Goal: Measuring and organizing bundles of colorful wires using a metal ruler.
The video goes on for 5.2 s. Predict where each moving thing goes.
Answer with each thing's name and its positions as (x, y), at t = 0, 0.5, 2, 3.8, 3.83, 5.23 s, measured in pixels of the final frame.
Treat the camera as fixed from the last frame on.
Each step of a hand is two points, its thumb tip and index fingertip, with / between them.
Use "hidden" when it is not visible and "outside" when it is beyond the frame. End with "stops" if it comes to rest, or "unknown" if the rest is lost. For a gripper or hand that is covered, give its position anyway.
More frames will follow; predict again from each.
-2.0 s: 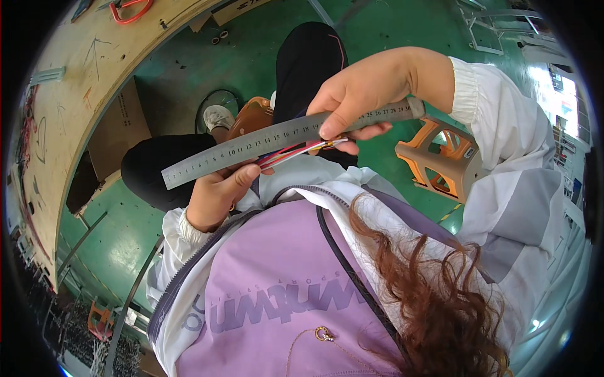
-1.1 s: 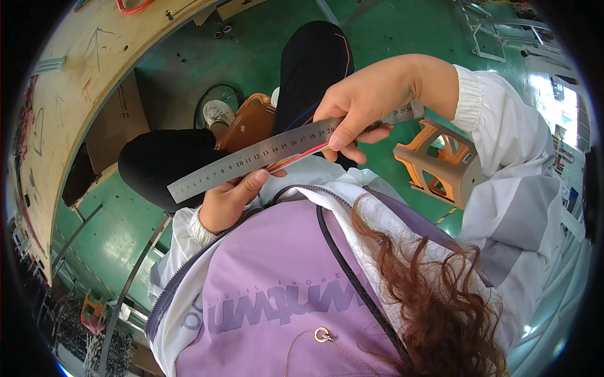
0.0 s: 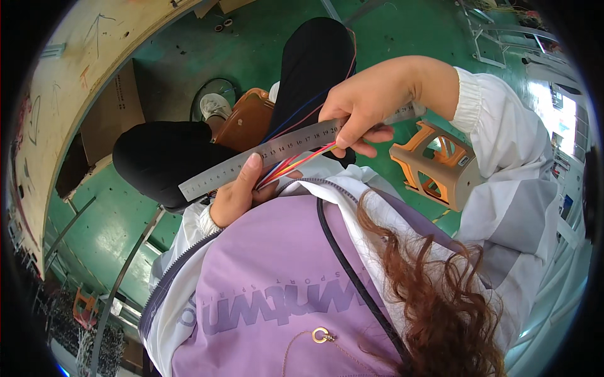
metal ruler: (293, 144) (295, 146) (298, 151) (278, 143) (280, 144) (248, 107)
bundle of colorful wires: (270, 177) (273, 180) (277, 179) (273, 169) (275, 170) (233, 132)
left hand: (249, 150)/(294, 174) (254, 161)/(282, 175) (254, 160)/(288, 187) (245, 162)/(276, 177) (247, 162)/(278, 178) (232, 152)/(251, 148)
right hand: (346, 146)/(348, 152) (355, 150)/(356, 149) (342, 153)/(354, 150) (347, 111)/(311, 99) (341, 102)/(303, 89) (255, 134)/(265, 138)

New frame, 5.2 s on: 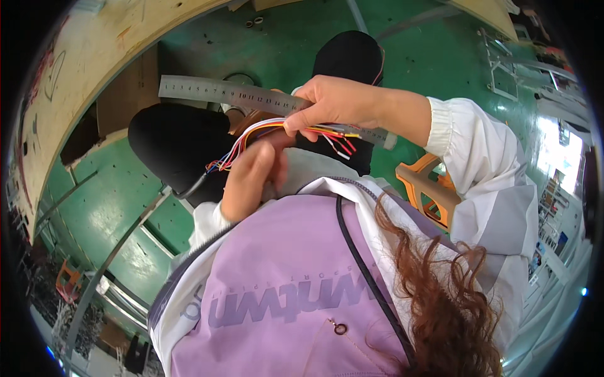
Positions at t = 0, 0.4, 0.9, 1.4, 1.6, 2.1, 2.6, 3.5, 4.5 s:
metal ruler: (285, 104) (275, 115) (261, 114) (264, 115) (264, 115) (266, 114) (270, 110) stops
bundle of colorful wires: (266, 124) (244, 121) (243, 123) (242, 123) (243, 123) (244, 120) (248, 120) stops
left hand: (263, 144)/(280, 143) (250, 115)/(262, 128) (228, 113)/(243, 117) (218, 113)/(235, 111) (219, 114)/(234, 108) (221, 113)/(233, 105) (224, 107)/(237, 106) (226, 111)/(237, 110) (228, 115)/(241, 112)
right hand: (288, 130)/(295, 136) (272, 137)/(279, 150) (298, 151)/(291, 154) (308, 151)/(302, 155) (309, 150)/(300, 155) (310, 148)/(295, 146) (323, 151)/(302, 143) (332, 148)/(304, 144) (330, 140)/(324, 142)

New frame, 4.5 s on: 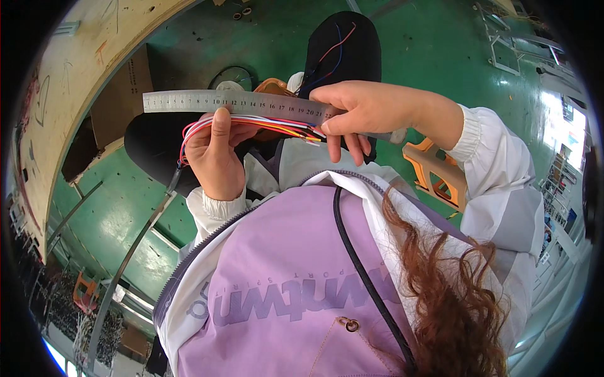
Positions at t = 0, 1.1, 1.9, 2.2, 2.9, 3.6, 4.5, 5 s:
metal ruler: (263, 106) (262, 103) (267, 105) (267, 106) (376, 6) hidden hidden hidden
bundle of colorful wires: (243, 120) (241, 118) (244, 118) (243, 119) (233, 120) (232, 122) (222, 118) (218, 121)
left hand: (218, 114)/(231, 108) (218, 111)/(233, 108) (220, 109)/(232, 106) (222, 110)/(234, 107) (203, 119)/(218, 110) (204, 120)/(221, 111) (191, 120)/(208, 109) (187, 122)/(211, 110)
right hand: (328, 129)/(323, 131) (310, 127)/(310, 134) (306, 109)/(311, 133) (305, 111)/(312, 133) outside unknown

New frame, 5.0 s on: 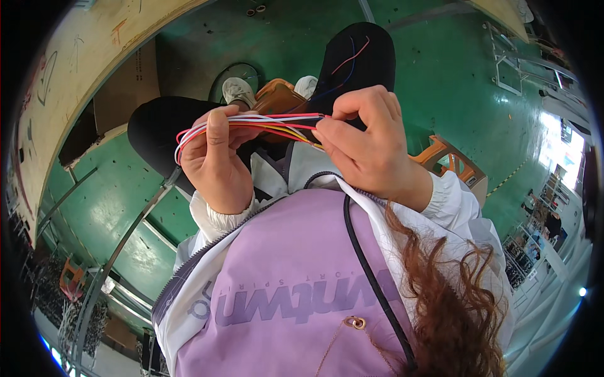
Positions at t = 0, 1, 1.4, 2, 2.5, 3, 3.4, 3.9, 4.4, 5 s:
bundle of colorful wires: (243, 120) (246, 126) (245, 132) (246, 136) (246, 134) (247, 132) (244, 137) (242, 130) (243, 126) (242, 123)
left hand: (210, 117)/(234, 108) (214, 119)/(234, 110) (214, 120)/(238, 115) (213, 127)/(241, 120) (214, 125)/(240, 118) (216, 127)/(240, 117) (213, 129)/(235, 121) (211, 127)/(230, 118) (209, 121)/(229, 111) (211, 119)/(229, 108)
right hand: (328, 134)/(327, 128) (309, 143)/(297, 142) (314, 145)/(301, 156) (320, 145)/(300, 158) (323, 146)/(299, 153) (326, 147)/(299, 145) (323, 146)/(301, 150) (331, 158)/(332, 147) (324, 149)/(328, 145) (320, 153)/(320, 136)

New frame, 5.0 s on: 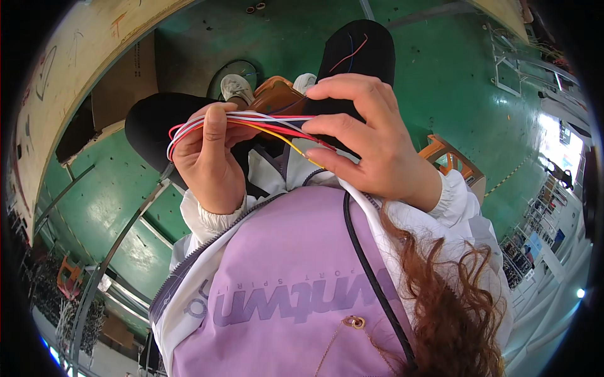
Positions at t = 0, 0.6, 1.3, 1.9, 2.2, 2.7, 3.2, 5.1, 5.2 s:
left hand: (209, 113)/(227, 103) (213, 114)/(232, 107) (214, 113)/(236, 108) (209, 114)/(232, 105) (208, 115)/(232, 108) (205, 115)/(230, 109) (206, 116)/(228, 110) (212, 112)/(241, 108) (211, 111)/(239, 107)
right hand: (319, 148)/(320, 131) (322, 134)/(325, 131) unknown

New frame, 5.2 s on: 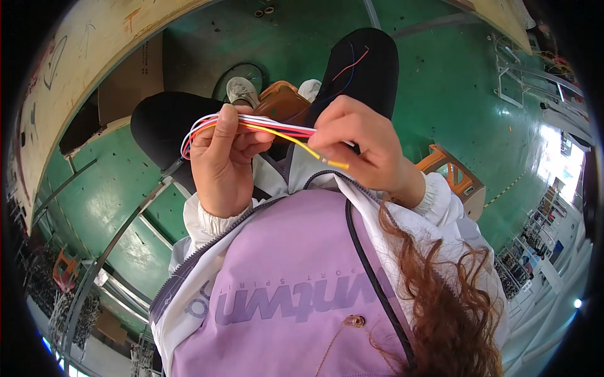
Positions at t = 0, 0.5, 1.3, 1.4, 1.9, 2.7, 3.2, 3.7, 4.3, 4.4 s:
right hand: (319, 149)/(319, 143) (316, 148)/(319, 143) (318, 136)/(326, 110) (319, 137)/(326, 110) (331, 146)/(332, 132) (328, 135)/(334, 133) (333, 131)/(338, 129) (330, 132)/(336, 130) (291, 130)/(280, 95) (293, 123)/(277, 103)

